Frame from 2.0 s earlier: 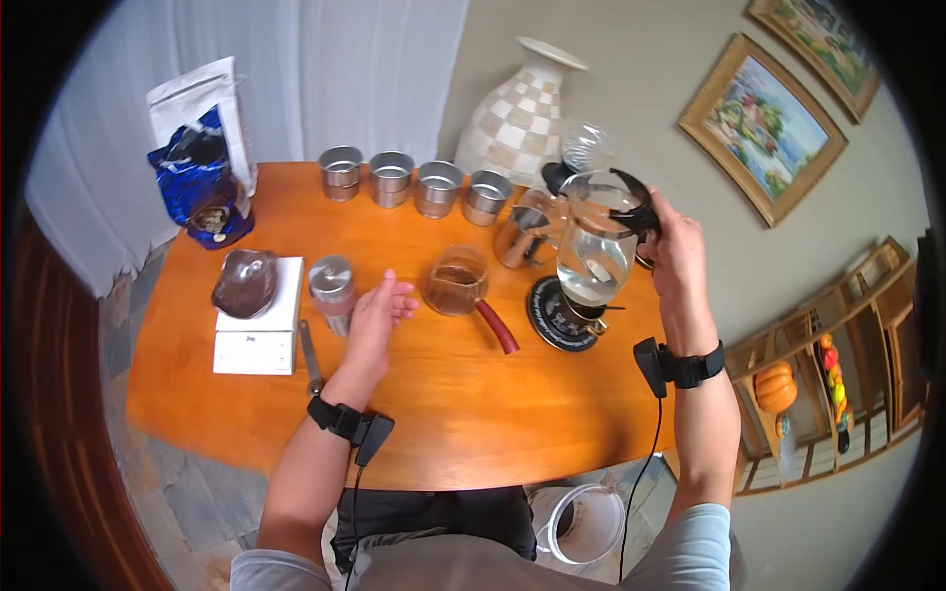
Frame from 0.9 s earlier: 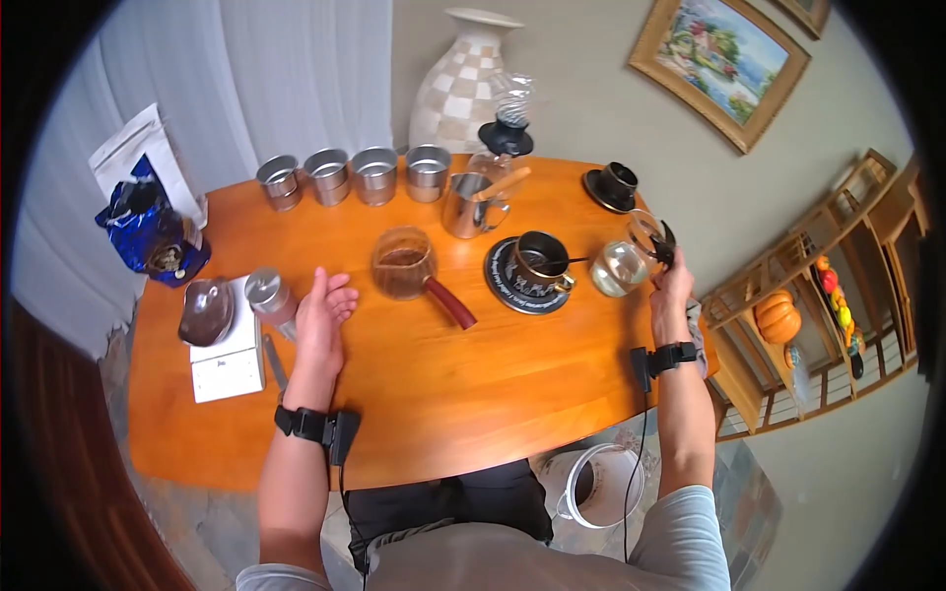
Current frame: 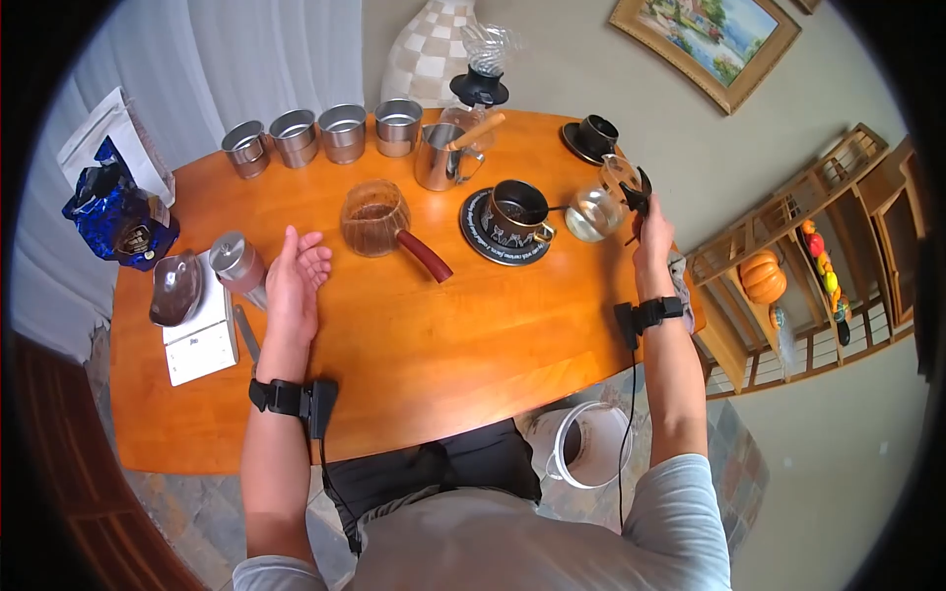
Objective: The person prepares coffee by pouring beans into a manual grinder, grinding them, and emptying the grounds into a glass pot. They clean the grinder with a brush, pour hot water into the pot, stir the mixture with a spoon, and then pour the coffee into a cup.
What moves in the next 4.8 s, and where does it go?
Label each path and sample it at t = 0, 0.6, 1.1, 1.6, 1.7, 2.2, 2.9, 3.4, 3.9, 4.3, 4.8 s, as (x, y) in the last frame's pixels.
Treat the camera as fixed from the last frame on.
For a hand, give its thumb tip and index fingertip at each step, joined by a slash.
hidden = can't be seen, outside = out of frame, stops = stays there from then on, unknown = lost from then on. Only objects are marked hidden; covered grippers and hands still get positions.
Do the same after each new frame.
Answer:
gray cleaning cloth: (681, 288) (681, 288) (685, 286) (675, 273) (679, 280) (660, 274) (666, 269) (669, 283) (362, 364) (491, 335) (449, 343)
right hand: (655, 194)/(642, 210) outside (656, 268)/(677, 263) (672, 276)/(684, 267) (683, 272)/(678, 272) (674, 273)/(682, 271) (666, 274)/(679, 267) (674, 282)/(685, 276) (395, 412)/(378, 369) (504, 367)/(500, 334) (471, 371)/(467, 348)

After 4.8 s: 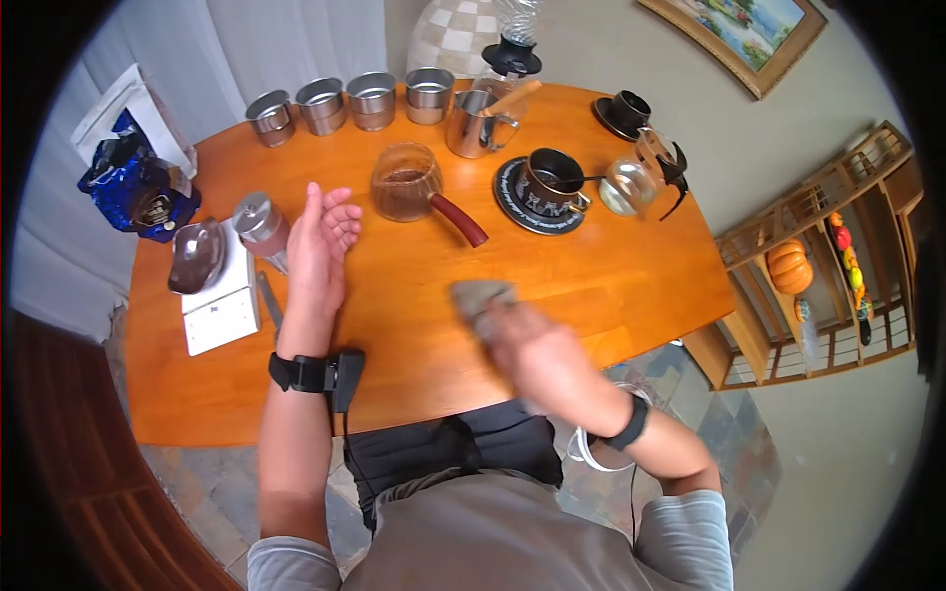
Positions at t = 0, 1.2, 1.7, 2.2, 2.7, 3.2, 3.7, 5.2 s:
gray cleaning cloth: (485, 307) (587, 287) (702, 327) (714, 304) (540, 303) (516, 299) (518, 303) (513, 267)
left hand: (311, 186)/(348, 193) (320, 189)/(356, 195) (324, 190)/(356, 193) (311, 187)/(348, 194) (415, 211)/(429, 223) (269, 230)/(223, 208) (281, 231)/(243, 201) (420, 219)/(424, 237)
right hand: (505, 340)/(502, 315) (579, 308)/(582, 289) (701, 333)/(702, 326) (711, 304)/(711, 308) (540, 305)/(537, 282) (511, 311)/(509, 283) (517, 317)/(516, 284) (519, 260)/(520, 231)

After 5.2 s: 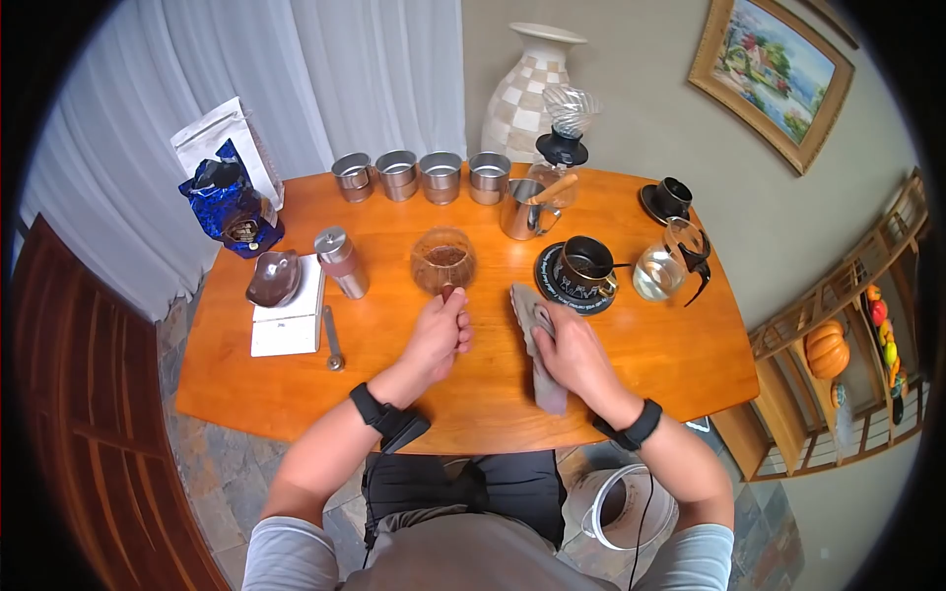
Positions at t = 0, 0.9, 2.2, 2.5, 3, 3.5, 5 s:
gray cleaning cloth: (534, 337) (442, 265) (370, 312) (370, 372) (354, 365) (460, 285) (678, 482)
ribbed glass pot with red-brown handle: (443, 262) (357, 337) (270, 354) (276, 355) (286, 359) (309, 349) (388, 323)
left hand: (462, 288)/(464, 303) (347, 388)/(354, 403) (259, 403)/(276, 415) (268, 404)/(283, 416) (283, 410)/(296, 423) (302, 401)/(316, 414) (379, 378)/(390, 387)
right hand: (539, 332)/(544, 308) (463, 263)/(454, 250) (416, 320)/(397, 310) (424, 361)/(398, 365) (413, 365)/(389, 364) (490, 301)/(480, 294) (686, 467)/(692, 464)

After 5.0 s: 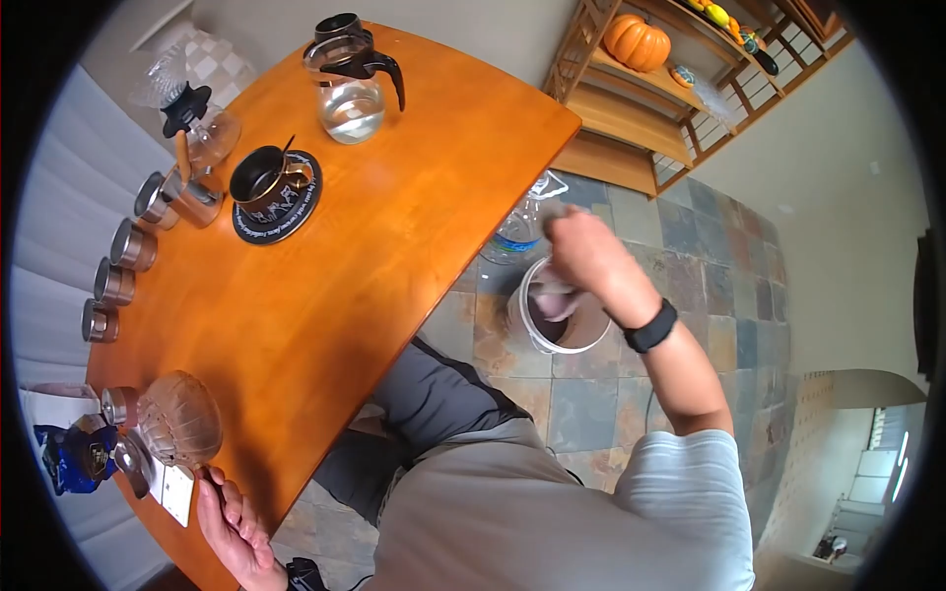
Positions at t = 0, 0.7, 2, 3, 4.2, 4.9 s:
gray cleaning cloth: (556, 281) (350, 247) (486, 106) (495, 111) stops
ribbed glass pot with red-brown handle: (179, 420) (181, 412) (178, 365) (158, 356) (145, 343) (159, 344)
left hand: (198, 481)/(210, 478) (200, 469)/(215, 465) (190, 416)/(208, 421) (190, 378)/(205, 388) (134, 368)/(147, 349) (144, 375)/(158, 364)
right hand: (555, 254)/(559, 246) (367, 280)/(362, 252) (484, 112)/(485, 93) (219, 353)/(236, 354) (162, 334)/(173, 352) (186, 327)/(198, 343)

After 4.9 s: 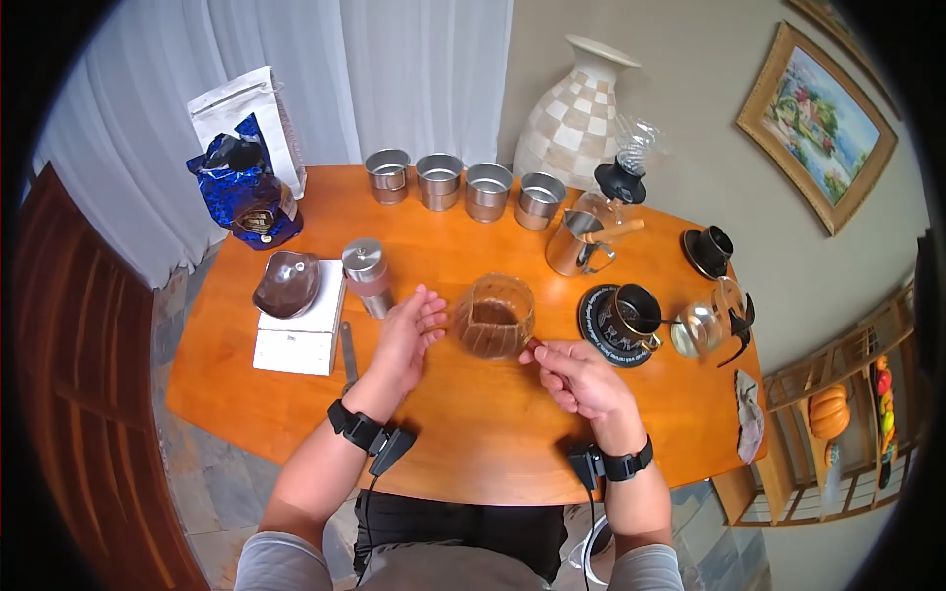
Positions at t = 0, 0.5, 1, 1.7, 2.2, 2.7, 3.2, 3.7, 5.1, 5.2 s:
ribbed glass pot with red-brown handle: (494, 316) (509, 308) (507, 307) (508, 301) (496, 308) (508, 305) (498, 308) (499, 307) (489, 317) (482, 321)
right hand: (539, 349)/(525, 363) (546, 336)/(534, 353) (547, 338)/(533, 355) (547, 331)/(534, 347) (543, 334)/(531, 350) (549, 329)/(537, 345) (542, 334)/(529, 349) (544, 334)/(532, 350) (527, 356)/(521, 362) (529, 354)/(522, 363)

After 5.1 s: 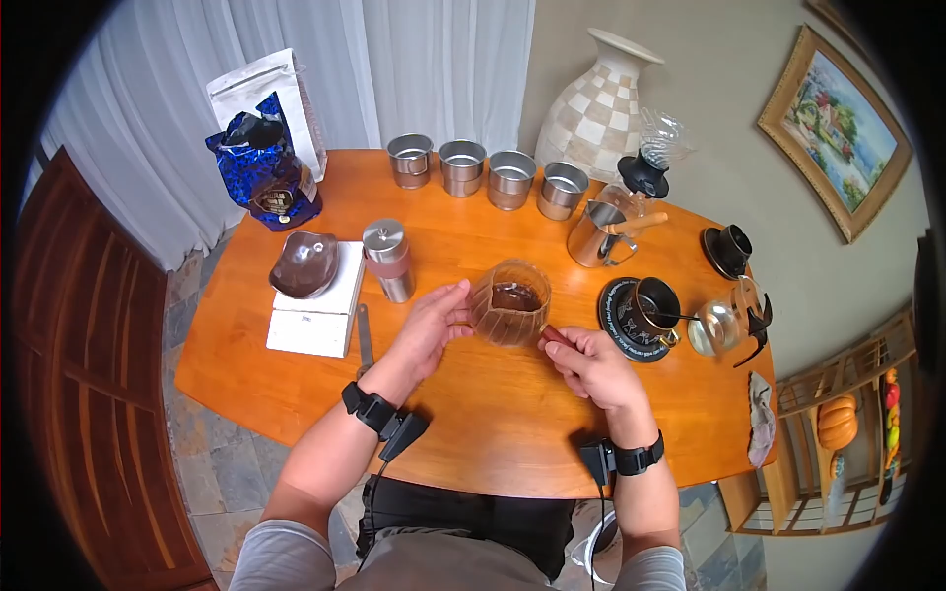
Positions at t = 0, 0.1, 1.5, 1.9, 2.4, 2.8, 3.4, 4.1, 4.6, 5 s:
ribbed glass pot with red-brown handle: (510, 303) (503, 307) (527, 291) (526, 296) (528, 292) (526, 296) (526, 296) (515, 300) (522, 300) (524, 299)
right hand: (547, 344)/(541, 350) (550, 342)/(542, 352) (563, 328)/(554, 340) (564, 331)/(554, 344) (566, 326)/(554, 337) (563, 330)/(555, 341) stops

